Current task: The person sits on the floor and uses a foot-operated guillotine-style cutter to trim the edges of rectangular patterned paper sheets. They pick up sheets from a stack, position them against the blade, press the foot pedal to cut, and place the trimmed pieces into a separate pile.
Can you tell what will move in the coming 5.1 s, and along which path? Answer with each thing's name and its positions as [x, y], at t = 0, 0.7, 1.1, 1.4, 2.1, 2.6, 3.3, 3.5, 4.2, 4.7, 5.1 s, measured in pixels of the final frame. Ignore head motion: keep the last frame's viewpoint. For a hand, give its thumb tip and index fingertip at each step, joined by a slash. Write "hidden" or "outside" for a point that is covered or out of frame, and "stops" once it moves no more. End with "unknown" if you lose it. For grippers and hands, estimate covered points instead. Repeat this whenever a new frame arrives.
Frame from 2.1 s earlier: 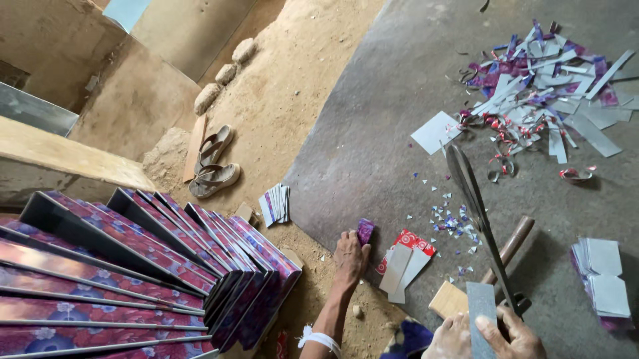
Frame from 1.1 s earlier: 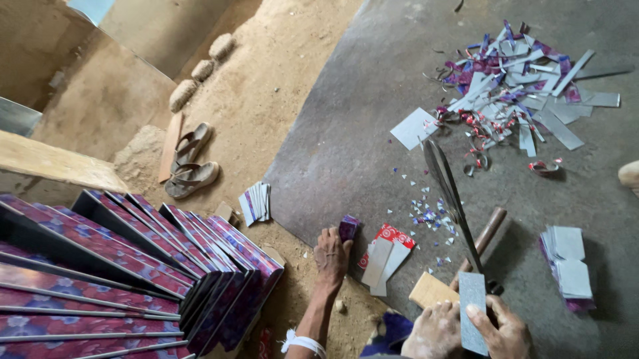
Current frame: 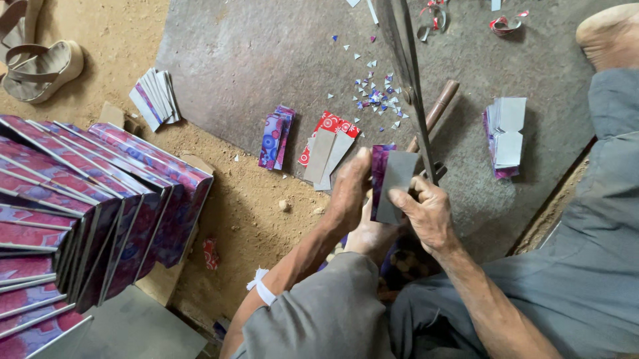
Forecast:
grey rectangular strip: [396, 185] [405, 189] [401, 190] [414, 189] [405, 193] [391, 185] [386, 191] [385, 193] [405, 183] [432, 209] [431, 196]
purple patterned strip: [379, 179] [389, 182] [383, 183] [395, 183] [385, 187] [381, 196] [381, 195] hidden hidden hidden hidden
blue-purple floral strip: [271, 142] [273, 130] [330, 153] [285, 141] [278, 149] stops
left hand: [359, 154]/[378, 154] [280, 134]/[265, 132] [315, 150]/[318, 141] [277, 134]/[275, 130] [276, 135]/[259, 129] [374, 177]/[370, 180] [372, 166]/[376, 145] [371, 169]/[377, 146] [382, 171]/[386, 151] [423, 205]/[418, 213] [414, 197]/[409, 212]
right hand: [393, 193]/[394, 191] [403, 197]/[401, 191] [400, 197]/[398, 189] [410, 196]/[407, 188] [403, 199]/[399, 191] [392, 195]/[399, 173] [394, 245]/[397, 203] [394, 240]/[396, 205] [421, 217]/[426, 188] [469, 223]/[453, 190] [452, 208]/[471, 177]

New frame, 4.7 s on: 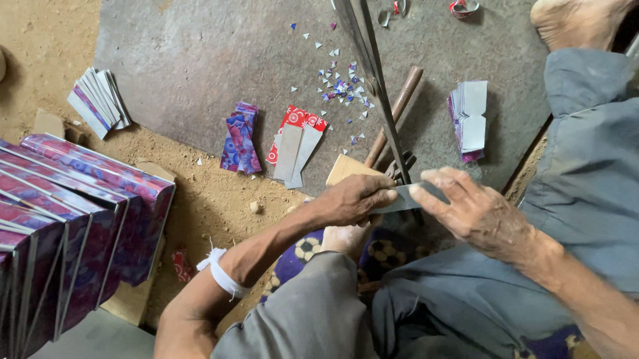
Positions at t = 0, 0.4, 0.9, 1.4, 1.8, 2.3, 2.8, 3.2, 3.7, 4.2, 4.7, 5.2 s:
grey rectangular strip: [402, 197] [401, 185] outside [358, 30] [359, 33] [358, 31] [357, 30] [357, 30] [350, 24] [362, 39] stops
left hand: [393, 194]/[389, 202] [384, 187]/[381, 202] outside/[314, 15] [341, 41]/[352, 57] [343, 42]/[354, 58] [342, 41]/[352, 58] [342, 37]/[354, 53] [342, 39]/[353, 51] [322, 20]/[337, 26] [332, 25]/[342, 36] [331, 26]/[340, 35] [334, 19]/[344, 28]
right hand: [438, 208]/[421, 178] [422, 195]/[437, 163] [399, 204]/[401, 193] [419, 224]/[412, 205] [420, 226]/[413, 206] [414, 222]/[410, 183] [413, 216]/[404, 188] [414, 212]/[406, 191] [428, 230]/[422, 203] [422, 229]/[417, 202] [418, 228]/[415, 192] [412, 221]/[405, 187]

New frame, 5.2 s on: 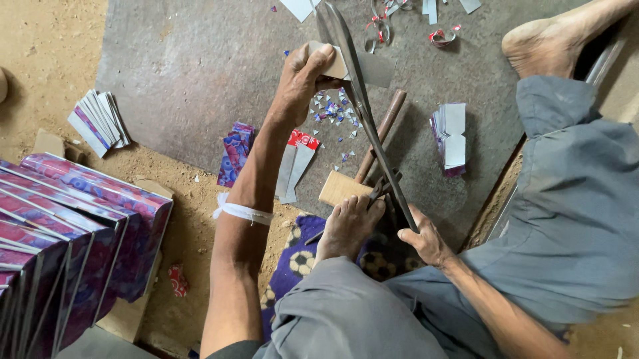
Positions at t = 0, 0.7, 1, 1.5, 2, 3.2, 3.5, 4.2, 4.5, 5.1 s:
grey rectangular strip: [350, 65] [347, 58] [291, 18] [396, 151] [402, 199] [346, 60] stops
left hand: [324, 49]/[334, 56] [320, 73]/[332, 66] [266, 55]/[277, 43] [360, 165]/[361, 146] [387, 199]/[382, 191] [331, 66]/[340, 79] stops
right hand: [402, 234]/[395, 201] [405, 227]/[402, 195] [401, 219]/[409, 193] [392, 163]/[391, 164] [416, 200]/[414, 190] [410, 238]/[404, 214] [413, 242]/[407, 217] [409, 241]/[407, 203] [407, 238]/[402, 200] [402, 228]/[394, 205]

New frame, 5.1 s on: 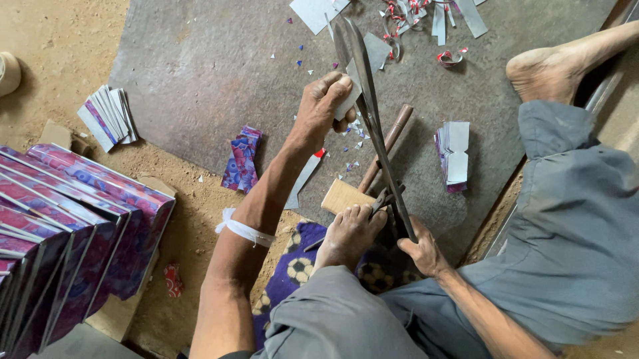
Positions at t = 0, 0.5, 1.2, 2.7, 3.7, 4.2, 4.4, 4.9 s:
grey rectangular strip: [359, 76] [357, 75] [360, 77] [357, 71] [463, 171] [460, 147] [447, 137] [450, 155]
left hand: [345, 79]/[355, 92] [334, 85]/[348, 86] [338, 62]/[342, 69] [325, 75]/[336, 71] [370, 182]/[377, 192] [356, 198]/[356, 208] [354, 196]/[356, 199] [303, 179]/[287, 168]
right hand: [402, 241]/[395, 218] [406, 239]/[402, 212] [408, 249]/[405, 219] [404, 241]/[401, 212] [449, 197]/[466, 183] [442, 153]/[481, 129] [435, 150]/[454, 121] [437, 161]/[466, 133]

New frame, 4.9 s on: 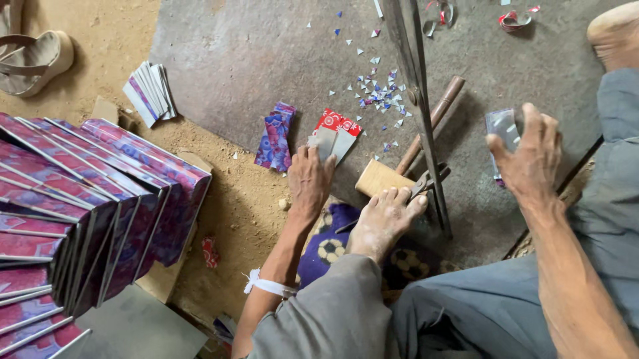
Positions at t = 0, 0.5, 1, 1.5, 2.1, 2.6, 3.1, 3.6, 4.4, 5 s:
grey rectangular strip: [504, 135] [511, 148] stops
blue-purple floral strip: [278, 143] [278, 143] [278, 143] [278, 143] [278, 143] [274, 132] [275, 130] [336, 157] [373, 156] [372, 165]
wooden mallet: [411, 152] [411, 152] [411, 152] [399, 155] [421, 152] [416, 157] stops
grey rectangular strip: [321, 146] [321, 145] [318, 145] [311, 147] [333, 161] [365, 162] [367, 167] [366, 170] [386, 167] [387, 170]
purple patterned strip: hidden hidden hidden hidden hidden hidden hidden hidden [353, 162] [363, 170]
blue-purple floral strip: hidden hidden hidden hidden hidden hidden hidden hidden [332, 161] [312, 158]
left hand: [336, 159]/[320, 147] [324, 160]/[306, 141] [320, 160]/[307, 142] [317, 154]/[312, 159] [330, 162]/[327, 167] [290, 136]/[267, 128] [281, 145]/[263, 133] [330, 144]/[343, 142] [344, 155]/[354, 147] [311, 146]/[316, 141]
right hand: [487, 141]/[525, 110] [451, 187]/[471, 160] [398, 181]/[400, 165] [362, 156]/[370, 134] [369, 172]/[381, 142] [371, 170]/[373, 172] [374, 176]/[375, 176] [376, 177]/[371, 171] [390, 175]/[389, 169] [388, 177]/[384, 165]

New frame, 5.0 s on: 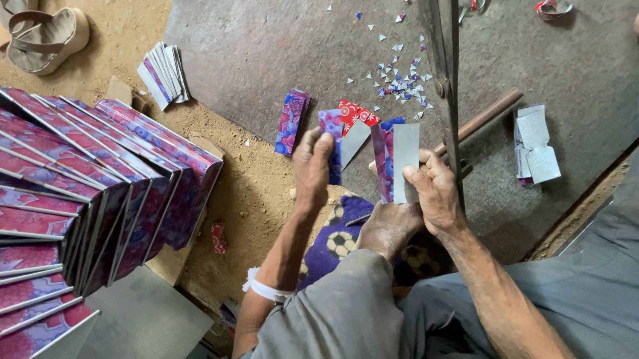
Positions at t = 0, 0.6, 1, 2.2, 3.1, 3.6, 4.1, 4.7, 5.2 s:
grey rectangular strip: [406, 164] [381, 167] [387, 171] [443, 184] outside [439, 28] stops
blue-purple floral strip: [332, 147] [294, 118] stops
left hand: [326, 136]/[332, 130] [373, 151]/[380, 162] [372, 146]/[370, 118] [420, 184]/[420, 182] outside [421, 32]/[428, 51] [420, 32]/[427, 52] [419, 28]/[425, 49] [419, 26]/[427, 46]
right hand: [406, 171]/[402, 158] [387, 191]/[398, 155] [397, 228]/[399, 179] [487, 207]/[469, 179] [457, 221]/[462, 192] [463, 237]/[457, 209] [459, 232]/[461, 191] [458, 226]/[456, 188] [458, 219]/[454, 193]

